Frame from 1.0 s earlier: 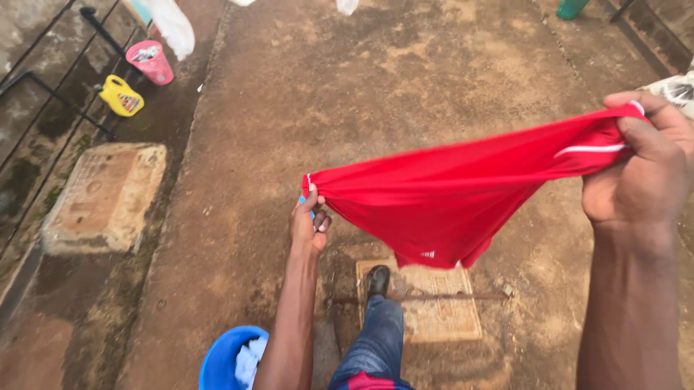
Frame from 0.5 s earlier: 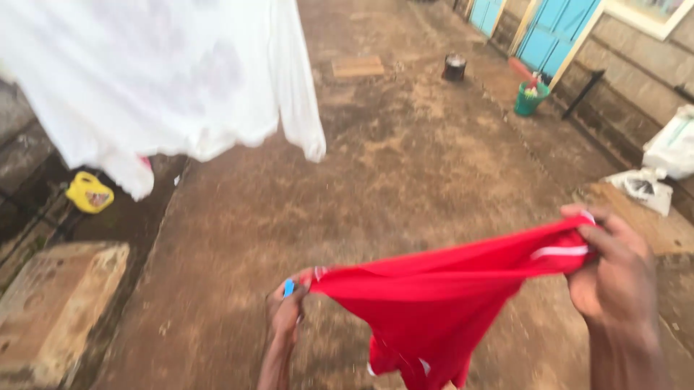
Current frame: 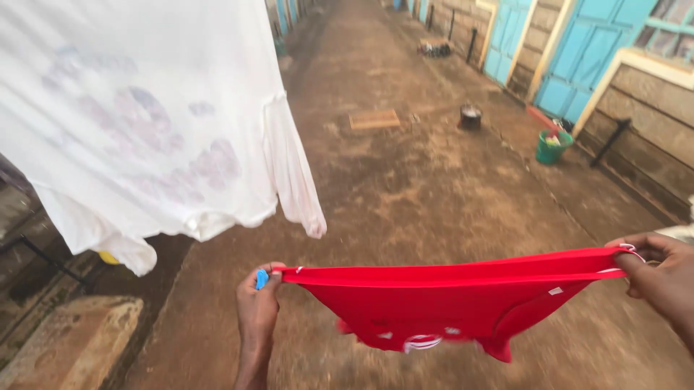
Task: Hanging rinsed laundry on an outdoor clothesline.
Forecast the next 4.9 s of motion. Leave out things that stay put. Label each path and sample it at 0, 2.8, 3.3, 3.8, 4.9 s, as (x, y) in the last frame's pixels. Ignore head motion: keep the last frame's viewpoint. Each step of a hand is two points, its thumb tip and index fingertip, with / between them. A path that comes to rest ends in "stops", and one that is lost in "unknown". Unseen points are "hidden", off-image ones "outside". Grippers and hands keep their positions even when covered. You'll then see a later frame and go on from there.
red football jersey: (434, 303) (447, 121) (437, 225) (447, 258) (426, 305)
blue clothes peg: (261, 280) (257, 30) (314, 197) (345, 285) (310, 324)
left hand: (276, 271)/(281, 266) (301, 29)/(286, 53) (338, 201)/(328, 213) (367, 293)/(361, 287) (321, 321)/(321, 313)

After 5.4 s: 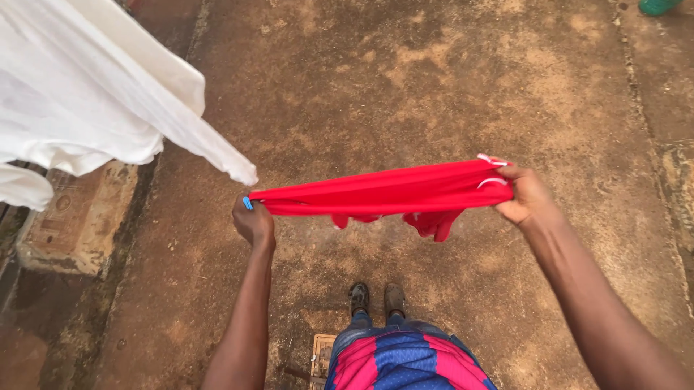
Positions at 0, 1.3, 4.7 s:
red football jersey: (385, 195) (390, 212) outside
left hand: (252, 199)/(255, 195) (270, 202)/(274, 197) unknown
right hand: (498, 168)/(486, 160) (525, 178)/(516, 178) unknown

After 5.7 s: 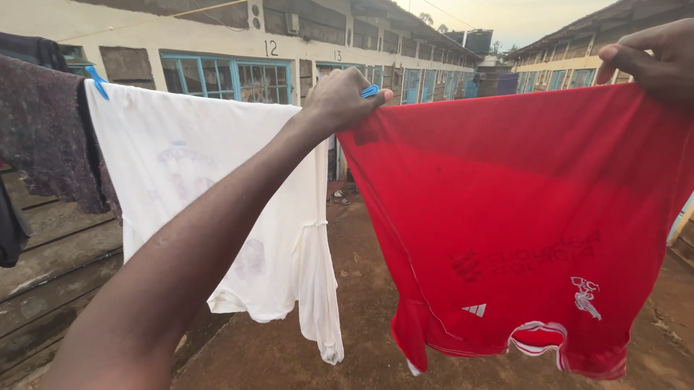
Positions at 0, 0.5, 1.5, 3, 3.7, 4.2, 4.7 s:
red football jersey: (510, 222) (506, 241) (410, 225) (411, 235) (393, 237) (408, 239) (404, 242)
blue clothes peg: (370, 92) (370, 92) (311, 159) (312, 127) (345, 84) hidden hidden
left hand: (392, 95)/(354, 114) (388, 98)/(356, 115) (323, 132)/(330, 157) (326, 117)/(317, 116) (341, 89)/(335, 82) (341, 58)/(345, 103) (343, 81)/(355, 103)
right hand: (603, 56)/(602, 75) (553, 75)/(532, 65) (375, 115)/(378, 113) (373, 117)/(369, 107) (385, 119)/(369, 92) (380, 130)/(363, 115) (377, 129)/(361, 114)

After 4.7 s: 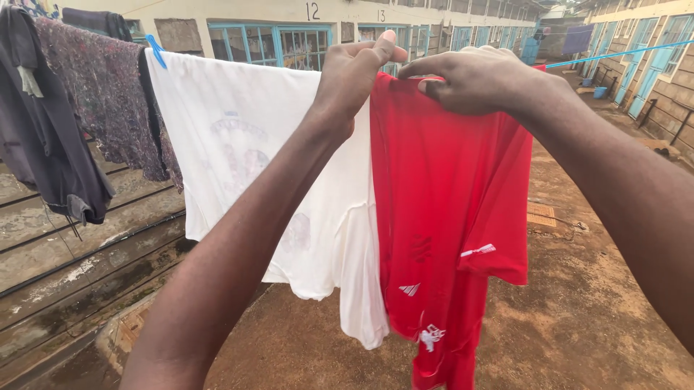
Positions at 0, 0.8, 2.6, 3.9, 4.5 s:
red football jersey: (445, 211) (437, 212) (407, 211) (573, 192) (504, 191)
blue clothes peg: hidden (381, 61) hidden (410, 46) (410, 46)
left hand: (389, 37)/(402, 62) (385, 29)/(379, 40) (403, 81)/(404, 97) (558, 26)/(529, 15) (513, 13)/(476, 37)
right hand: (423, 90)/(406, 75) (420, 91)/(401, 79) (379, 310)/(425, 283) outside outside

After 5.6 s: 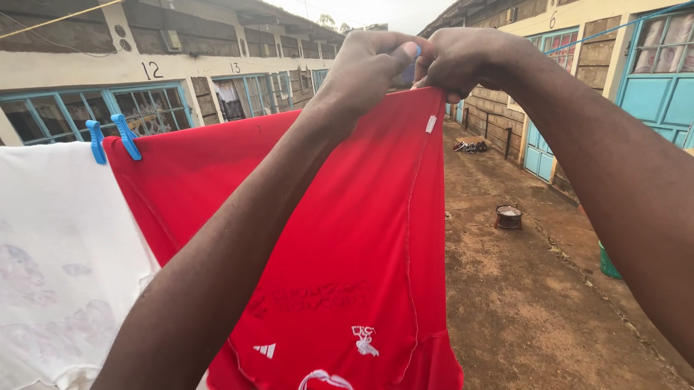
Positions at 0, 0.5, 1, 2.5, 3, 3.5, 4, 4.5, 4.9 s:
red football jersey: (336, 238) (325, 239) (328, 228) (326, 230) (302, 239) (293, 243) (293, 243) hidden hidden
blue clothes peg: (412, 65) (404, 78) (412, 71) (398, 81) (397, 79) hidden hidden hidden hidden
left hand: (414, 43)/(426, 47) (416, 49)/(424, 36) (409, 40)/(406, 35) (404, 64)/(390, 59) (409, 75)/(405, 45) (279, 368)/(287, 295) outside unknown
right hand: (419, 89)/(427, 94) (413, 87)/(421, 91) (430, 91)/(425, 98) (395, 68)/(405, 74) (410, 54)/(418, 66) (530, 302)/(487, 298) outside outside unknown

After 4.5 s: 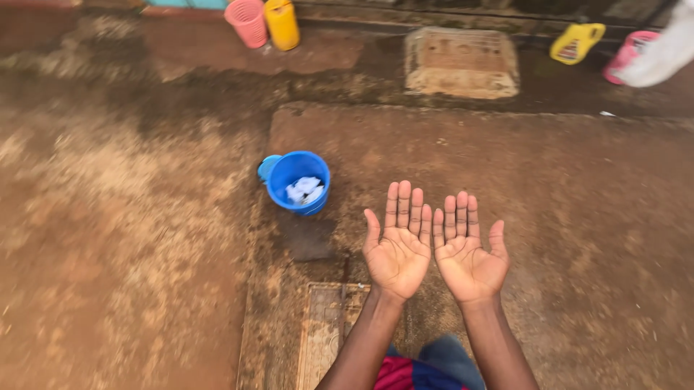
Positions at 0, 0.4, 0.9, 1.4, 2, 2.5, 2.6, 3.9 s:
small white cloth: (300, 192) (300, 192) (300, 192) (300, 192) (300, 192) (300, 192) (324, 178) (294, 131)
left hand: (367, 210)/(395, 183) (299, 215)/(317, 188) (221, 161)/(235, 136) (230, 115)/(252, 103) (286, 172)/(298, 179) (332, 210)/(324, 205) (325, 202)/(309, 192) (287, 160)/(299, 146)
right hand: (501, 219)/(473, 197) (415, 193)/(388, 181) (345, 140)/(324, 130) (323, 126)/(311, 113) (333, 159)/(333, 147) (321, 158)/(319, 148) (322, 159)/(320, 148) (302, 158)/(295, 151)

